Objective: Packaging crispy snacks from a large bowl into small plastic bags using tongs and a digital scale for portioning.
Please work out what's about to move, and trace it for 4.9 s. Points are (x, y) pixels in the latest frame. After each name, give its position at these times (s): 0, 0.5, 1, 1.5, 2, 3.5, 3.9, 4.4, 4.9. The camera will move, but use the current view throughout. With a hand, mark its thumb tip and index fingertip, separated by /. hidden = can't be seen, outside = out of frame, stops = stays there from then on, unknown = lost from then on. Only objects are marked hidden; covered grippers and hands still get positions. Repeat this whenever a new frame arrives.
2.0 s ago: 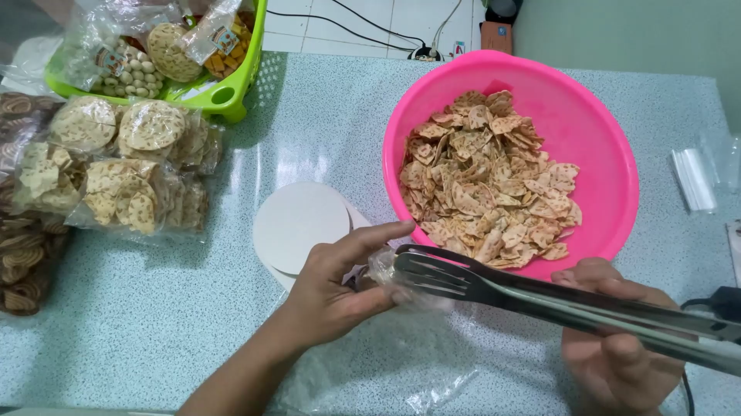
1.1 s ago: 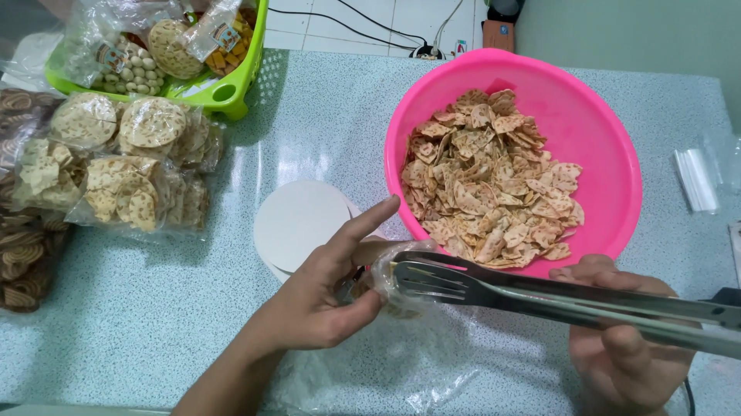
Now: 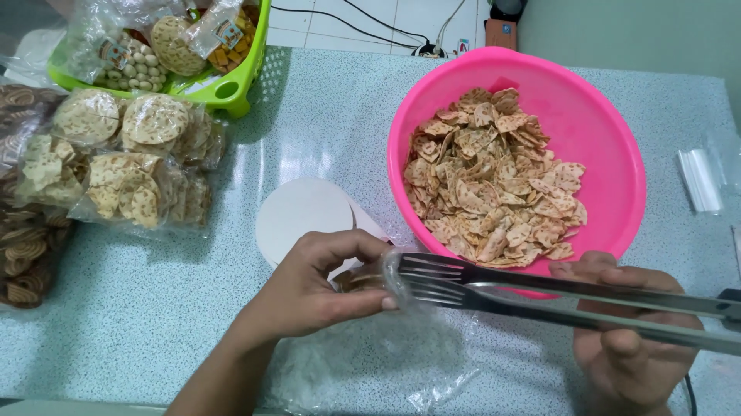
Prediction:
metal tongs: (573, 304) (610, 245) (603, 242) (602, 239) (605, 236) (618, 208) (610, 229) (600, 234) (604, 240)
small clear plastic bag of chips: (370, 281) (317, 237) (294, 218) (294, 218) (301, 228) (295, 220) (295, 220) (295, 220) (319, 220)
left hand: (398, 304)/(402, 270) (307, 196)/(308, 200) (261, 178)/(248, 160) (264, 174)/(249, 167) (284, 196)/(285, 197) (249, 178)/(240, 169) (247, 174)/(243, 170) (278, 181)/(268, 177) (294, 196)/(301, 195)
right hand: (614, 340)/(614, 276) (696, 289)/(686, 242) (683, 281)/(682, 243) (684, 281)/(685, 246) (699, 282)/(693, 253) (653, 245)/(701, 215) (632, 246)/(665, 213) (603, 242)/(627, 218) (687, 275)/(686, 242)

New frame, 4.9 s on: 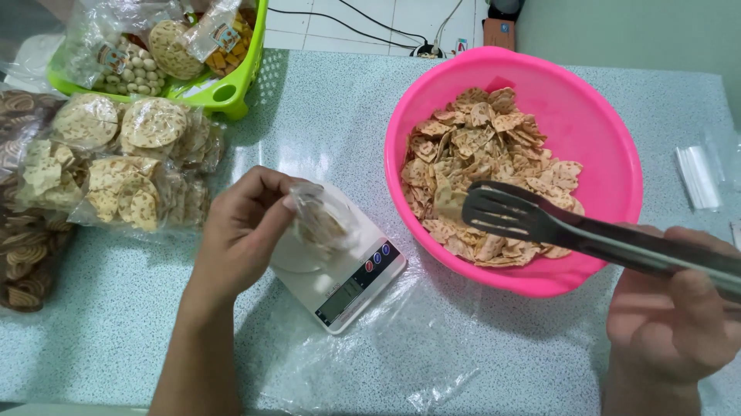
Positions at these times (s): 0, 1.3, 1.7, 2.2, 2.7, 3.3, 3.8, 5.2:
metal tongs: (604, 240) (545, 325) (555, 308) (573, 300) (607, 223) (609, 235) (608, 229) (570, 308)
small clear plastic bag of chips: (320, 222) (374, 285) (383, 285) (361, 274) (293, 219) (292, 214) (291, 216) (381, 282)
left hand: (295, 198)/(302, 197) (415, 314)/(400, 264) (377, 312)/(404, 256) (376, 283)/(384, 264) (286, 184)/(281, 180) (266, 173)/(239, 158) (274, 185)/(272, 186) (394, 286)/(408, 266)
right hand: (688, 275)/(687, 242) (546, 354)/(552, 301) (583, 338)/(583, 289) (631, 335)/(647, 284) (658, 256)/(699, 232) (622, 245)/(666, 228) (699, 262)/(723, 253) (605, 342)/(616, 282)

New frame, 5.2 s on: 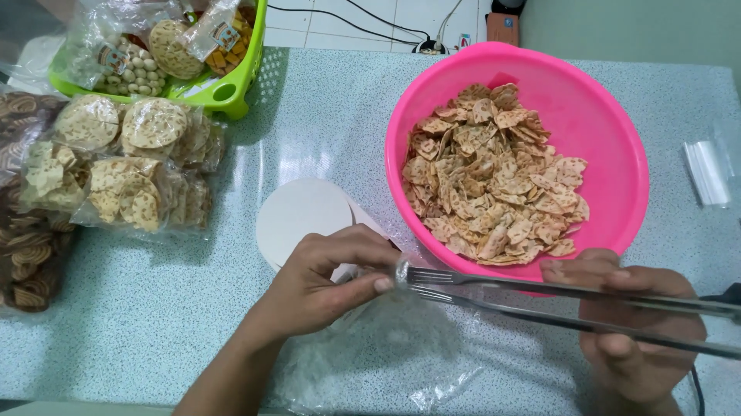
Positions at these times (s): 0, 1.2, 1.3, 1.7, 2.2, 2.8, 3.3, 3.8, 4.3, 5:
metal tongs: (573, 306) (598, 212) (599, 213) (597, 237) (598, 239) (596, 237) (565, 299) (560, 297) (596, 246) (601, 240)
small clear plastic bag of chips: (382, 281) (306, 214) (306, 214) (306, 214) (306, 214) (315, 220) (375, 269) (378, 268) (312, 215) (280, 195)
left hand: (394, 284)/(408, 265) (238, 176)/(229, 164) (238, 177)/(230, 166) (256, 176)/(249, 169) (270, 184)/(262, 177) (297, 187)/(287, 184) (377, 257)/(386, 250) (375, 261)/(381, 251) (288, 198)/(276, 205) (284, 186)/(268, 186)
right hand: (609, 340)/(620, 280) (695, 258)/(712, 223) (697, 259)/(710, 223) (606, 247)/(640, 225) (602, 248)/(637, 226) (687, 273)/(690, 243) (614, 341)/(623, 288) (607, 328)/(617, 284) (697, 294)/(695, 241) (704, 288)/(699, 236)

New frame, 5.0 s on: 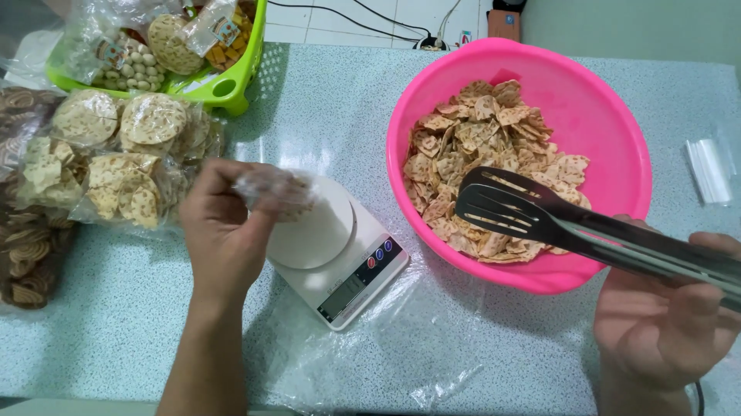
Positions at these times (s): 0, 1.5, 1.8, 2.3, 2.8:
metal tongs: (602, 239) (635, 262) stops
small clear plastic bag of chips: (279, 193) (319, 304) outside outside outside
left hand: (283, 184)/(267, 184) (280, 273)/(256, 275) (343, 385)/(322, 391) (456, 404)/(430, 389) outside/(457, 369)
right hand: (706, 289)/(702, 236) (649, 371)/outside (723, 277)/outside outside outside

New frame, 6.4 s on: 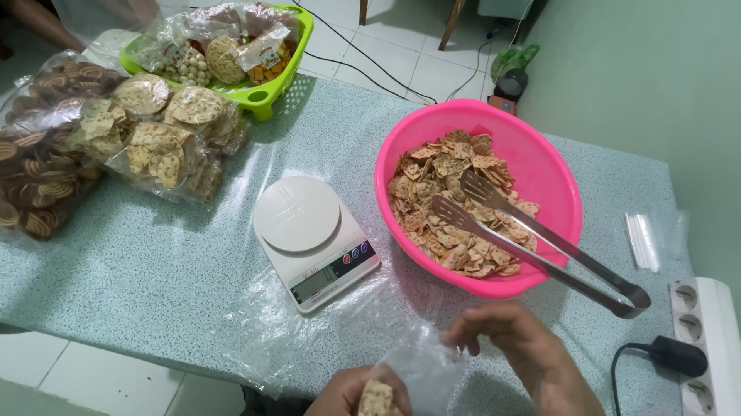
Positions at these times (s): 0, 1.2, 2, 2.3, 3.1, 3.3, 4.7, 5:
small clear plastic bag of chips: (399, 379) (417, 345) (410, 355) (401, 361) (408, 359) (412, 363) (425, 364) (437, 365)
left hand: outside/(404, 414) (405, 371)/(395, 369) (393, 366)/(390, 358) (370, 384)/(375, 370) (407, 375)/(401, 361) (407, 377)/(398, 366) (419, 370)/(411, 366) (416, 370)/(410, 375)
right hand: (545, 410)/(469, 323) (474, 352)/(459, 337) (460, 356)/(447, 342) (459, 360)/(448, 350) (472, 356)/(472, 338) (474, 351)/(489, 321) (477, 363)/(462, 364) (510, 383)/(514, 348)

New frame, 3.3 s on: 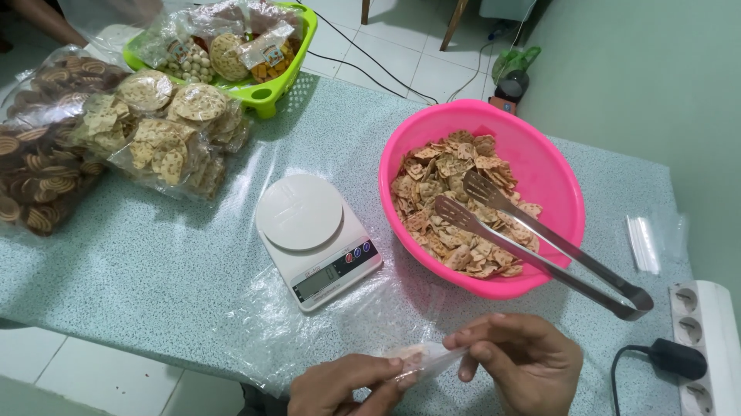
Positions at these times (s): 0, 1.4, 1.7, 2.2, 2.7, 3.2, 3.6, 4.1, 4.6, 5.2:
small clear plastic bag of chips: (415, 361) (428, 362) (439, 363) (418, 344) (428, 344) (415, 341) (413, 335) (440, 351) (423, 343) (339, 276)
left hand: (410, 375)/(401, 363) (422, 368)/(414, 364) (419, 368)/(413, 373) (395, 352)/(386, 356) (417, 353)/(412, 340) (428, 388)/(396, 320) (433, 376)/(415, 359) (436, 381)/(425, 394) (451, 365)/(393, 288) (341, 291)/(333, 270)
right hand: (477, 350)/(492, 320) (481, 361)/(465, 363) (513, 381)/(517, 346) (460, 348)/(439, 342) (473, 339)/(446, 337) (476, 344)/(455, 338) (474, 342)/(457, 336) (463, 323)/(452, 274) (462, 335)/(468, 303) (484, 313)/(488, 296)

